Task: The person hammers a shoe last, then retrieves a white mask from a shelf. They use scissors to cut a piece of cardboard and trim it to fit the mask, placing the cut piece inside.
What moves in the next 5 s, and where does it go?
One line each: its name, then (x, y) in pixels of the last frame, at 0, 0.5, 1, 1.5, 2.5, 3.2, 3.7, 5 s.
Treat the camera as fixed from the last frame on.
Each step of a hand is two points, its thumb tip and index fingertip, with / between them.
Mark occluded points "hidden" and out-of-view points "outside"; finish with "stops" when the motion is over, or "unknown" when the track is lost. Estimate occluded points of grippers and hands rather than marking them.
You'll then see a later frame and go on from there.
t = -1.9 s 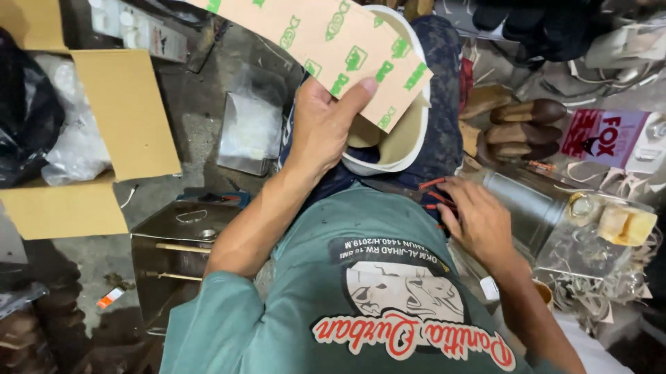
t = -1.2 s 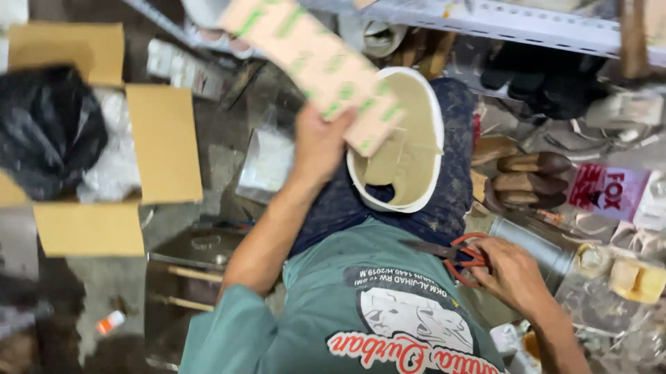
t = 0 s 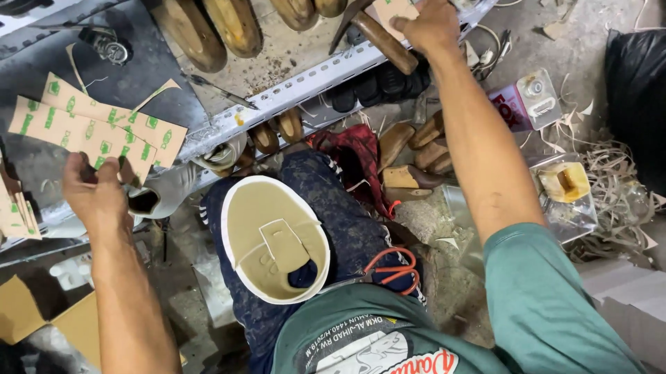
beige cardboard strip with green print: (81, 137) (101, 170) (101, 170) (101, 170) (101, 170) (101, 170) (101, 170) hidden
stacked beige cardboard pieces with green print: (395, 15) (423, 25) (203, 190) (167, 212) (170, 219) (196, 198) (228, 168) (203, 248)
left hand: (109, 161)/(77, 156) (120, 177)/(75, 160) (222, 211)/(220, 189) (188, 232)/(189, 221) (180, 228)/(178, 214) (173, 222)/(172, 203) (205, 188)/(195, 165) (187, 259)/(180, 239)
right hand: (385, 24)/(416, 7) (423, 35)/(438, 7) (285, 226)/(288, 188) (308, 164)/(307, 157) (309, 180)/(308, 153) (268, 162)/(273, 166) (277, 151)/(279, 158) (271, 213)/(269, 203)

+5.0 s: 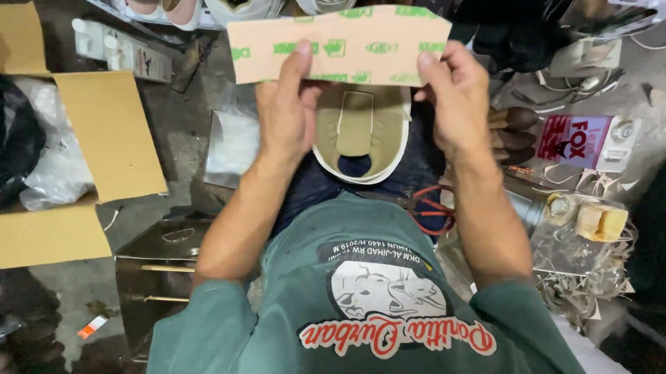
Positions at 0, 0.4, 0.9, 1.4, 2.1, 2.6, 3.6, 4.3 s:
stacked beige cardboard pieces with green print: (338, 48) (335, 54) (323, 53) (282, 86) (279, 72) (288, 73) (293, 80) (310, 91)
red-handled scissors: (416, 207) (416, 207) (416, 207) (416, 207) (471, 199) (403, 164) (408, 163) (420, 156)
left hand: (311, 51)/(305, 31) (294, 59)/(293, 61) (285, 52)/(288, 50) (360, 102)/(333, 74) (356, 93)/(345, 67) (369, 95)/(354, 72) (374, 100)/(362, 85) (385, 115)/(372, 107)
right hand: (419, 59)/(417, 50) (399, 50)/(404, 52) (384, 62)/(407, 71) (392, 132)/(396, 129) (441, 225)/(447, 228) (379, 187)/(383, 182) (382, 185)/(388, 191) (394, 182)/(404, 188)

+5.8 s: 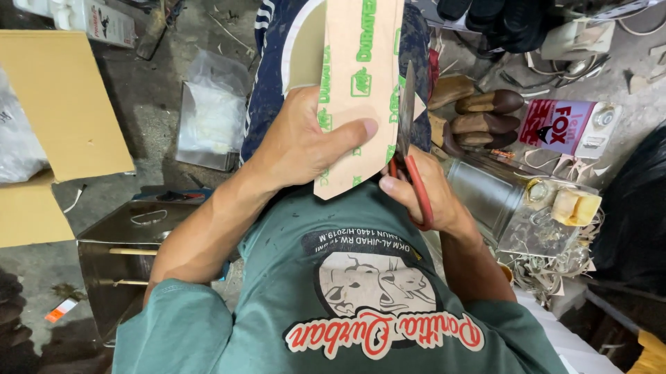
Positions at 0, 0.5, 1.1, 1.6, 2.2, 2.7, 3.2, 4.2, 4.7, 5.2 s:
stacked beige cardboard pieces with green print: (360, 83) (360, 83) (368, 88) (378, 96) (393, 125) (370, 113) (400, 95) (347, 48) (359, 54) (354, 60)
red-handled scissors: (406, 151) (406, 151) (406, 154) (413, 158) (417, 155) (434, 130) (499, 64) (405, 143) (409, 143) (409, 149)
left hand: (369, 122)/(356, 130) (370, 122)/(364, 120) (377, 117)/(374, 122) (381, 129)/(375, 132) (386, 153)/(370, 155) (368, 100)/(371, 116) (381, 127)/(384, 106) (360, 57)/(353, 35) (368, 66)/(358, 49) (364, 61)/(354, 53)
right hand: (383, 179)/(392, 177) (379, 176)/(374, 149) (385, 180)/(396, 181) (395, 186)/(412, 193) (398, 179)/(405, 172) (405, 165)/(412, 170) (441, 86)/(441, 99) (380, 174)/(385, 168) (381, 169)/(393, 174) (382, 172)/(395, 179)

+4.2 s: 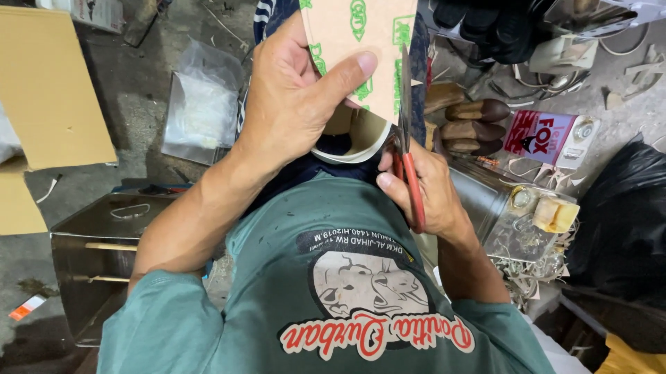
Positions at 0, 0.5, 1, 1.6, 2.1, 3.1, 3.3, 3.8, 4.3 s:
stacked beige cardboard pieces with green print: (359, 47) (371, 53) (365, 59) (382, 75) (395, 80) (404, 117) (405, 138) (357, 170) (521, 71)
red-handled scissors: (406, 145) (409, 146) (408, 151) (416, 166) (422, 176) (440, 160) (474, 107) (424, 157) (569, 131)
left hand: (371, 56)/(365, 34) (379, 66)/(369, 48) (376, 61)/(365, 52) (387, 91)/(382, 70) (381, 84)/(380, 70) (393, 128)/(396, 110) (389, 143)/(390, 133) (376, 166)/(384, 159) (416, 231)/(458, 178)
right hand: (379, 175)/(384, 169) (381, 170)/(392, 176) (381, 173)/(394, 180) (382, 168)/(387, 165) (385, 168)/(389, 164) (390, 150)/(388, 156) (426, 129)/(418, 141) (401, 180)/(410, 177) (526, 123)/(568, 105)

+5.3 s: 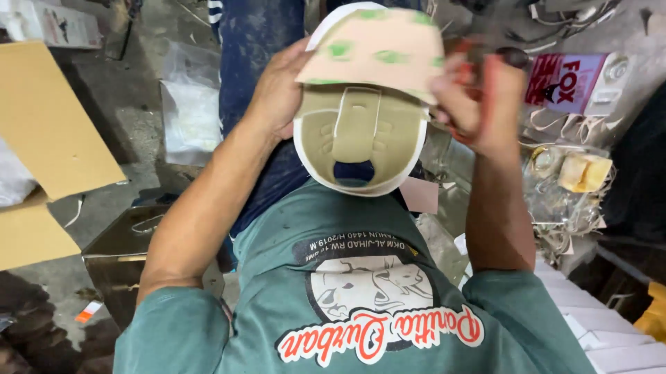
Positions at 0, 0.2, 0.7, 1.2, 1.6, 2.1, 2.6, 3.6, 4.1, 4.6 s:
stacked beige cardboard pieces with green print: (375, 54) (365, 51) (371, 46) (378, 40) (376, 42) (366, 53) (370, 49) hidden hidden (311, 43)
red-handled scissors: (487, 83) (440, 47) (442, 49) (501, 36) (448, 38) (449, 41) (452, 40) (480, 144) (446, 214) (455, 42)
white mask-shaped shoe upper with tan lining: (362, 109) (365, 101) (368, 89) (374, 84) (372, 88) (366, 96) (370, 93) (396, 105) (363, 167) (318, 96)
left hand: (325, 51)/(336, 43) (314, 37)/(333, 42) (333, 44)/(349, 30) (348, 48)/(354, 29) (347, 51)/(356, 35) (339, 78)/(338, 37) (339, 71)/(339, 34) (339, 132)/(357, 113) (319, 227)/(327, 215) (267, 62)/(272, 30)
right hand: (439, 74)/(444, 70) (407, 66)/(419, 66) (412, 63)/(421, 68) (460, 39)/(459, 58) (410, 58)/(431, 58) (407, 58)/(428, 61) (410, 56)/(434, 62) (465, 137)/(472, 114) (437, 189)/(443, 179) (413, 69)/(422, 63)

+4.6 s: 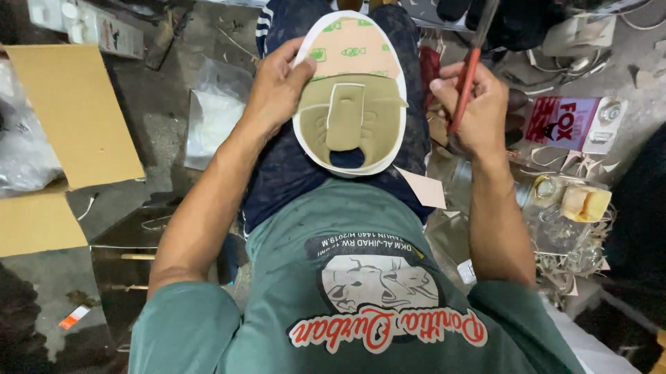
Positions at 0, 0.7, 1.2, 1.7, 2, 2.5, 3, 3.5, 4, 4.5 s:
stacked beige cardboard pieces with green print: (349, 50) (353, 54) (321, 31) (324, 47) (377, 124) (365, 85) (340, 72) (352, 80) (354, 85) (361, 90)
red-handled scissors: (473, 57) (477, 79) (412, 112) (399, 143) (438, 109) (436, 91) (409, 165) (412, 166) (415, 173) (417, 181)
white mask-shaped shoe upper with tan lining: (350, 96) (351, 95) (350, 117) stops
left hand: (310, 61)/(316, 36) (332, 61)/(325, 32) (329, 61)/(310, 30) (333, 58)/(313, 26) (357, 126)/(352, 105) (361, 113)/(358, 79) (339, 80)/(332, 34) (345, 88)/(342, 38) (352, 97)/(346, 53) (357, 106)/(355, 67)
right hand: (435, 79)/(443, 75) (446, 94)/(450, 89) (384, 145)/(382, 140) (373, 177)/(373, 172) (445, 151)/(430, 125) (398, 124)/(395, 112) (388, 198)/(387, 188) (386, 191)/(392, 195) (386, 190)/(393, 195) (388, 189)/(399, 195)

